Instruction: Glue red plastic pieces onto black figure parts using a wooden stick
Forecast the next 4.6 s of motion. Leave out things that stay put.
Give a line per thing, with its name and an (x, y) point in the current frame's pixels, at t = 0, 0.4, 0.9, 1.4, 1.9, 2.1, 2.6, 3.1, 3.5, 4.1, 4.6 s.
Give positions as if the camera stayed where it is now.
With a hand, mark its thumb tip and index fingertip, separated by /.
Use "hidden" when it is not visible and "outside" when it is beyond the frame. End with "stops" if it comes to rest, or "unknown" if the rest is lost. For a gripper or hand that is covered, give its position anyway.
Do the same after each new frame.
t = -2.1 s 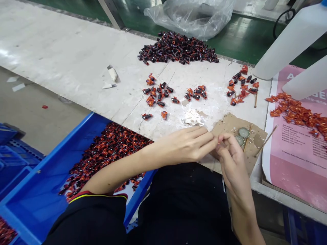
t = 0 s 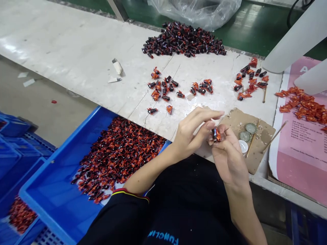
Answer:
black and red figure part: (216, 135) (213, 134) (219, 138) (213, 174) hidden hidden hidden hidden hidden hidden hidden
left hand: (216, 126)/(226, 121) (218, 142)/(216, 133) (222, 144)/(217, 144) (218, 187)/(218, 175) (202, 221)/(202, 220) (199, 216)/(199, 217) (200, 208)/(199, 213) (202, 207)/(199, 212) (201, 210)/(199, 213) (200, 208)/(199, 216) (199, 209)/(197, 216)
right hand: (212, 141)/(219, 135) (214, 137)/(218, 131) (218, 141)/(220, 134) (210, 174)/(204, 160) (202, 214)/(201, 226) (200, 211)/(200, 219) (201, 211)/(202, 217) (201, 208)/(202, 215) (201, 207)/(198, 214) (201, 209)/(198, 214) (201, 206)/(198, 211)

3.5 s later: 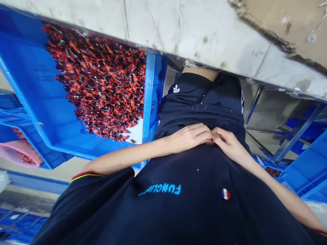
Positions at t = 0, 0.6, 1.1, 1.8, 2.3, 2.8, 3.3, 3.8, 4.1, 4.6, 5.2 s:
black and red figure part: hidden hidden hidden (207, 137) (215, 138) (228, 140) (250, 143) (271, 129) hidden hidden hidden
left hand: (211, 140)/(209, 142) (210, 139)/(209, 144) (209, 139)/(207, 143) (203, 142)/(206, 143) (207, 144)/(208, 142) (214, 148)/(213, 146) unknown
right hand: (211, 137)/(208, 141) (210, 137)/(208, 142) (210, 135)/(207, 140) (207, 136)/(203, 138) (208, 137)/(204, 141) (212, 140)/(209, 143) (269, 137)/(238, 136) (314, 115)/(251, 122) unknown

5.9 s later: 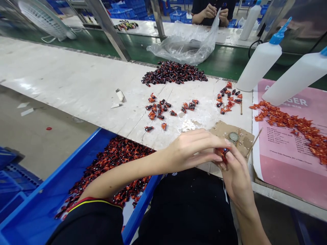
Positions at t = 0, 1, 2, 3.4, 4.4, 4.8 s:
black and red figure part: hidden (225, 161) (226, 160) hidden (220, 165) (217, 165)
black and red figure part: (224, 152) (225, 148) (226, 151) (212, 148) (218, 149) (217, 151)
left hand: (222, 159)/(231, 149) (218, 153)/(221, 149) (221, 159)/(224, 151) (211, 150)/(213, 150) (218, 160)/(217, 150) (215, 158)/(217, 153)
right hand: (224, 150)/(216, 144) (230, 142)/(216, 155) (234, 144)/(215, 153) (210, 153)/(207, 148) (222, 147)/(213, 157) (221, 148)/(214, 157)

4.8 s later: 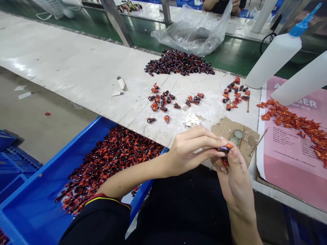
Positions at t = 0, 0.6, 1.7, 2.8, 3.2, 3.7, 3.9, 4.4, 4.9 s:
black and red figure part: (225, 162) (223, 161) (212, 159) hidden hidden hidden hidden hidden hidden
black and red figure part: (188, 103) (188, 103) (188, 103) (203, 138) (207, 143) (208, 145) (208, 145) (210, 149) (209, 150)
left hand: (224, 155)/(226, 149) (227, 157)/(226, 145) (171, 101)/(176, 100) (204, 149)/(210, 136) (209, 155)/(218, 143) (206, 149)/(219, 145) (205, 147)/(219, 142) (212, 150)/(216, 140) (206, 153)/(217, 145)
right hand: (231, 145)/(220, 153) (229, 141)/(215, 145) (210, 145)/(202, 146) (204, 142)/(196, 139) (205, 147)/(202, 141) (211, 146)/(204, 138) (209, 146)/(203, 141) (210, 146)/(207, 141) (207, 152)/(205, 145)

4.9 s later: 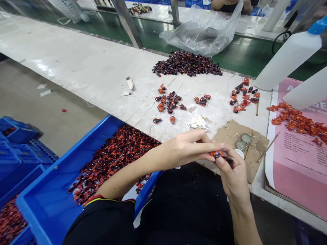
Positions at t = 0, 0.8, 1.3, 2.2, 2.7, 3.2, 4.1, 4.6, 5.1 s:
black and red figure part: (215, 154) (221, 152) (219, 149) (214, 147) (223, 154) (228, 147) (228, 150) (234, 153) hidden
black and red figure part: (202, 102) (202, 102) (202, 102) (202, 102) (205, 102) (216, 136) (219, 145) (223, 147) (228, 151)
left hand: (212, 157)/(224, 150) (221, 151)/(224, 149) (219, 146)/(222, 147) (202, 123)/(209, 121) (204, 105)/(207, 106) (216, 141)/(222, 136) (220, 153)/(230, 143) (224, 153)/(229, 142) (227, 157)/(236, 149)
right hand: (213, 156)/(211, 149) (215, 154)/(215, 154) (212, 151)/(210, 150) (212, 151)/(205, 144) (223, 147)/(217, 148) (219, 141)/(216, 139) (220, 146)/(219, 153) (224, 146)/(225, 154) (235, 143)/(221, 142)

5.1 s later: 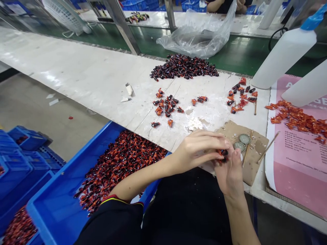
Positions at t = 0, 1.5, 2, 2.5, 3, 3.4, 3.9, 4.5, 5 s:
black and red figure part: (223, 154) outside outside outside outside hidden hidden hidden hidden
left hand: (223, 160)/(231, 151) outside unknown
right hand: (230, 145)/(217, 144) outside outside outside outside (313, 74)/(303, 96) (259, 88)/(261, 93) (258, 89)/(259, 94) (259, 91)/(258, 94)

